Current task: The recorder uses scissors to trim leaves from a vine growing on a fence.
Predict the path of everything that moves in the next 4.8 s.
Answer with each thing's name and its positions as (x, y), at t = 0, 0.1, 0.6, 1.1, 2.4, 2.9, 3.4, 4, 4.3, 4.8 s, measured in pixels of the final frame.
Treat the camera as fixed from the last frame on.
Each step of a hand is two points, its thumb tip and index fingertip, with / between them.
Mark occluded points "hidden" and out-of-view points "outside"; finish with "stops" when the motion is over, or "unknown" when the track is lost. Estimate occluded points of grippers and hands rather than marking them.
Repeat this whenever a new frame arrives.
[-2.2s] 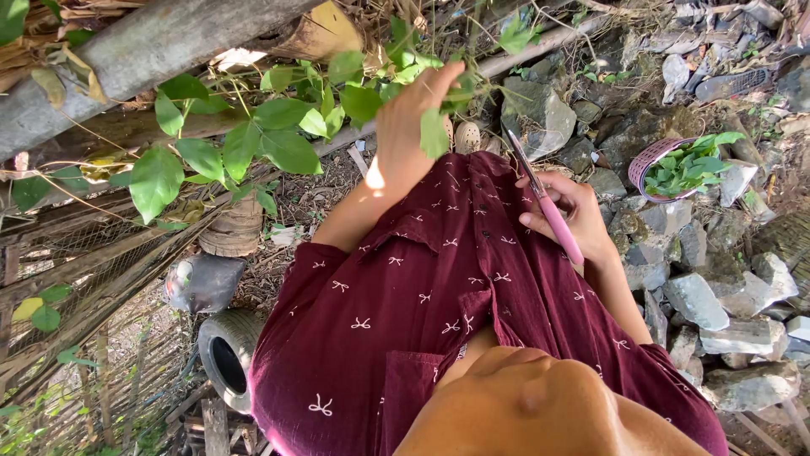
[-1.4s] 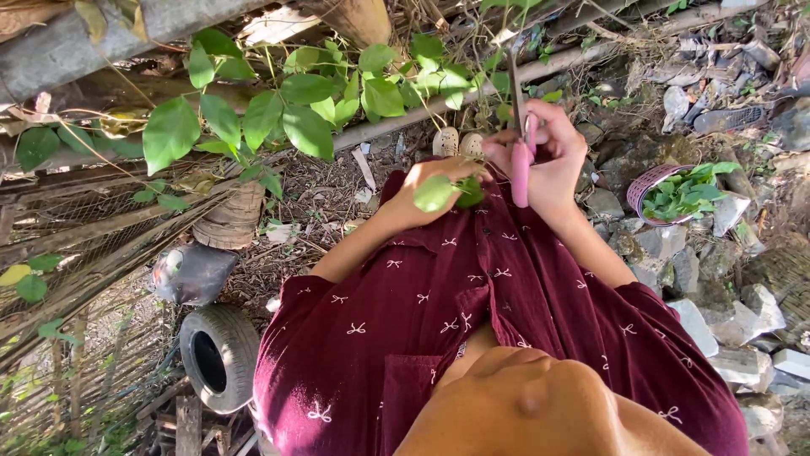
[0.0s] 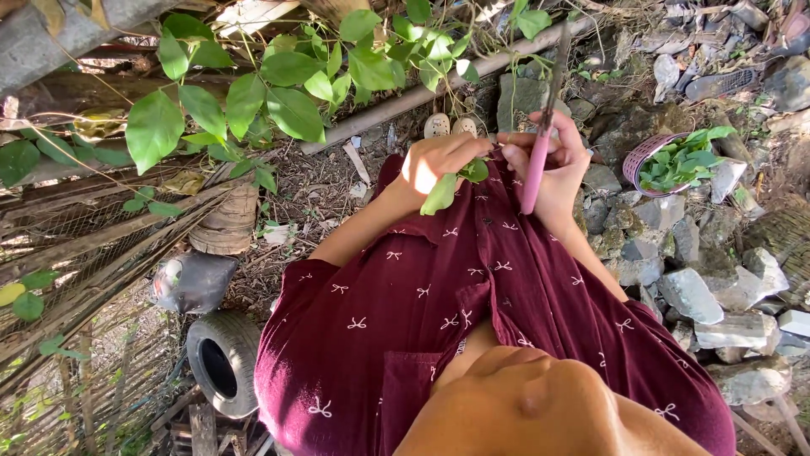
pink-handled scissors: (545, 127) (554, 126) (632, 105) (589, 164) (515, 177) (514, 176) (542, 150) (497, 151) (500, 149) (526, 141)
bunch of green vine leaves: (453, 185) (453, 185) (434, 171) (408, 147) (416, 164) (420, 169) (417, 176) (413, 181) (397, 181) (411, 150)
left hand: (462, 162)/(485, 145) (458, 165)/(483, 146) (453, 160)/(466, 137) (440, 121)/(443, 107) (444, 155)/(451, 131) (453, 155)/(450, 145) (441, 167)/(449, 156) (456, 169)/(429, 173) (443, 164)/(424, 170) (429, 136)/(443, 116)
right hand: (506, 148)/(531, 116) (511, 141)/(538, 116) (582, 110)/(621, 90) (555, 196)/(554, 164) (504, 203)/(505, 184) (501, 200)/(503, 183) (521, 180)/(517, 167) (484, 183)/(485, 155) (486, 177)/(490, 160) (502, 170)/(508, 145)

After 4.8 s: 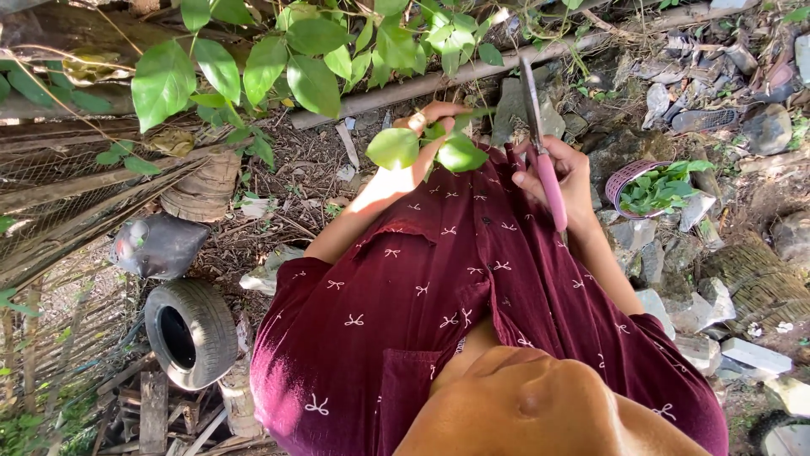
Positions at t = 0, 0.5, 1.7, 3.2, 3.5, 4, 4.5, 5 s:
pink-handled scissors: (540, 149) (561, 154) (507, 165) (493, 144) (494, 150) (493, 149) (509, 139) (510, 173)
bunch of green vine leaves: (425, 146) (460, 105) (421, 139) (427, 148) (423, 146) (421, 147) (415, 140) (413, 144)
left hand: (445, 133)/(462, 115) (483, 75)/(484, 69) (446, 124)/(435, 119) (451, 137)/(453, 137) (444, 133)/(446, 134) (440, 134)/(445, 131) (436, 129)/(436, 124) (425, 113)/(416, 105)
right hand: (513, 176)/(521, 151) (524, 175)/(535, 154) (497, 190)/(500, 182) (480, 170)/(484, 158) (486, 176)/(489, 153) (483, 173)/(488, 168) (492, 167)/(496, 136) (494, 201)/(492, 148)

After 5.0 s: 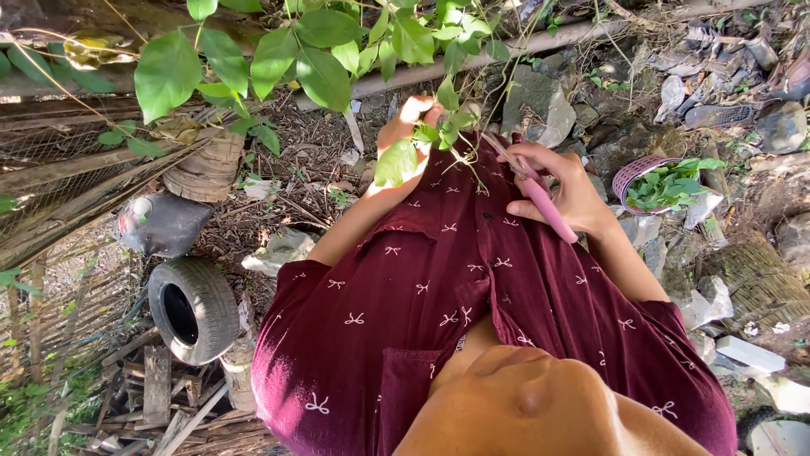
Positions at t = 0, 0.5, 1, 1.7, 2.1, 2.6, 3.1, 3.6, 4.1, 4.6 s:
pink-handled scissors: (524, 180) (525, 161) (519, 159) (541, 138) (556, 115) (549, 94) (539, 53) (587, 56) (580, 75) (581, 107)
bunch of green vine leaves: (424, 142) (429, 148) (441, 145) (434, 139) (427, 110) (434, 80) (463, 72) (408, 68) (469, 37) (437, 88)
left hand: (437, 111)/(429, 102) (448, 120)/(445, 124) (491, 142)/(484, 136) (455, 125)/(462, 120) (448, 81)/(452, 79) (467, 64)/(442, 44) (495, 68)/(496, 55) (428, 51)/(432, 50) outside (443, 62)/(437, 66)
right hand: (505, 207)/(508, 153) (503, 182)/(511, 144) (502, 175)/(517, 144) (519, 168)/(528, 137) (527, 145)/(534, 115) (522, 121)/(532, 95) (520, 65)/(545, 44) (564, 67)/(593, 50) (556, 88)/(582, 67) (550, 123)/(576, 87)

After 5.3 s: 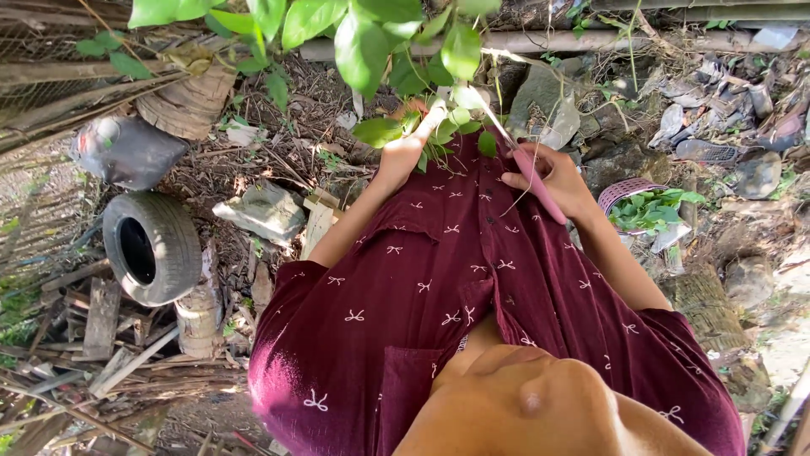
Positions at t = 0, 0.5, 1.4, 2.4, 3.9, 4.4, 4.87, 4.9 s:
pink-handled scissors: (516, 152) (509, 131) (549, 131) (500, 145) (509, 150) (515, 152) (483, 134) (482, 135)
bunch of green vine leaves: (424, 129) (411, 125) (446, 113) (420, 148) (417, 149) (418, 150) (414, 163) (412, 163)
left hand: (433, 120)/(435, 113) (425, 98)/(427, 101) (451, 83)/(456, 81) (432, 130)/(438, 135) (436, 129)/(444, 135) (440, 137)/(450, 142) (429, 143)/(438, 151) (428, 144)/(435, 153)
right hand: (506, 181)/(511, 157) (498, 157)/(503, 137) (531, 156)/(543, 132) (490, 168)/(490, 164) (498, 173)/(494, 168) (505, 181)/(508, 134) (478, 161)/(491, 130) (477, 161)/(490, 133)

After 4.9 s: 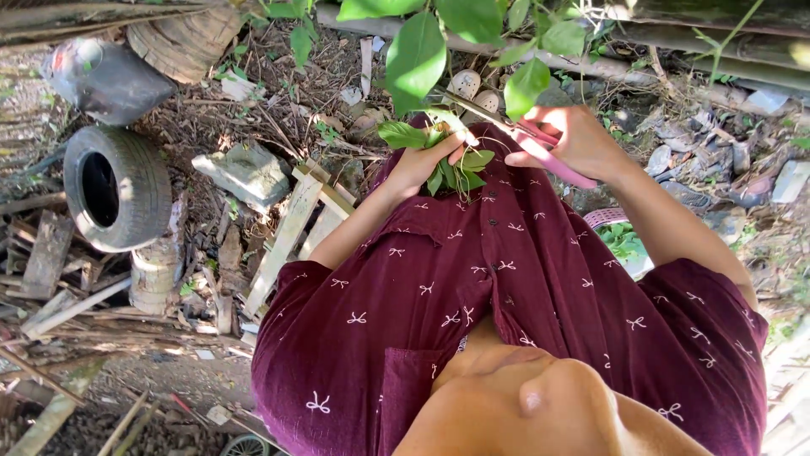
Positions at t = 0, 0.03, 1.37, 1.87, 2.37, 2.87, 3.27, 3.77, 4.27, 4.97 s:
pink-handled scissors: (519, 136) (517, 136) (553, 128) (599, 143) (568, 163) (576, 168) (573, 159) (547, 133) (547, 125) (542, 120)
bunch of green vine leaves: (439, 152) (437, 152) (417, 109) (448, 86) (473, 61) (510, 40) (496, 82) (465, 106) (457, 114) (460, 114)
left hand: (460, 135)/(466, 145) (458, 135)/(463, 146) (386, 80)/(394, 100) (462, 36)/(472, 66) (509, 33)/(502, 23) (553, 9)/(550, 18) (517, 73)/(505, 67) (482, 94)/(478, 104) (477, 96)/(461, 94) (479, 103)/(472, 107)
right hand: (510, 163)/(525, 133) (509, 162)/(523, 136) (526, 158)/(533, 130) (556, 166)/(566, 134) (541, 172)/(560, 149) (547, 175)/(565, 155) (550, 170)/(559, 151) (535, 155)/(537, 143) (534, 147)/(533, 135) (526, 142)/(533, 137)

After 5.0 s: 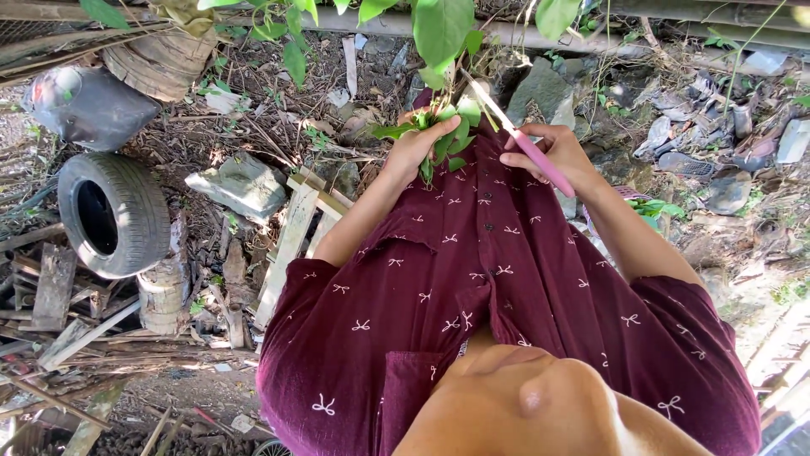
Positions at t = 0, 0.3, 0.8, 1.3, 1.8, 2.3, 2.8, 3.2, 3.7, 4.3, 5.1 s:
pink-handled scissors: (518, 136) (513, 154) (564, 180) (572, 186) (543, 169) (528, 155) stops
bunch of green vine leaves: (438, 132) (432, 124) (464, 88) (495, 84) (440, 125) (438, 149) (438, 155) (420, 157) (428, 164) (426, 170) (432, 173)
left hand: (455, 120)/(449, 124) (434, 97)/(434, 92) (487, 40)/(486, 42) (532, 53)/(521, 36) (472, 106)/(478, 109) (481, 137)/(484, 140) (475, 140)/(479, 143) (451, 133)/(454, 142) (458, 142)/(463, 151) (458, 151)/(461, 156) (466, 159)/(470, 168)
right hand: (504, 159)/(511, 152) (509, 180)/(517, 150) (538, 200)/(549, 170) (545, 203)/(557, 175) (530, 191)/(547, 159) (522, 184)/(521, 163) (519, 181)/(522, 163) (521, 179)/(520, 160) (517, 174)/(520, 160) (518, 175)/(523, 162) (519, 181)/(522, 169)

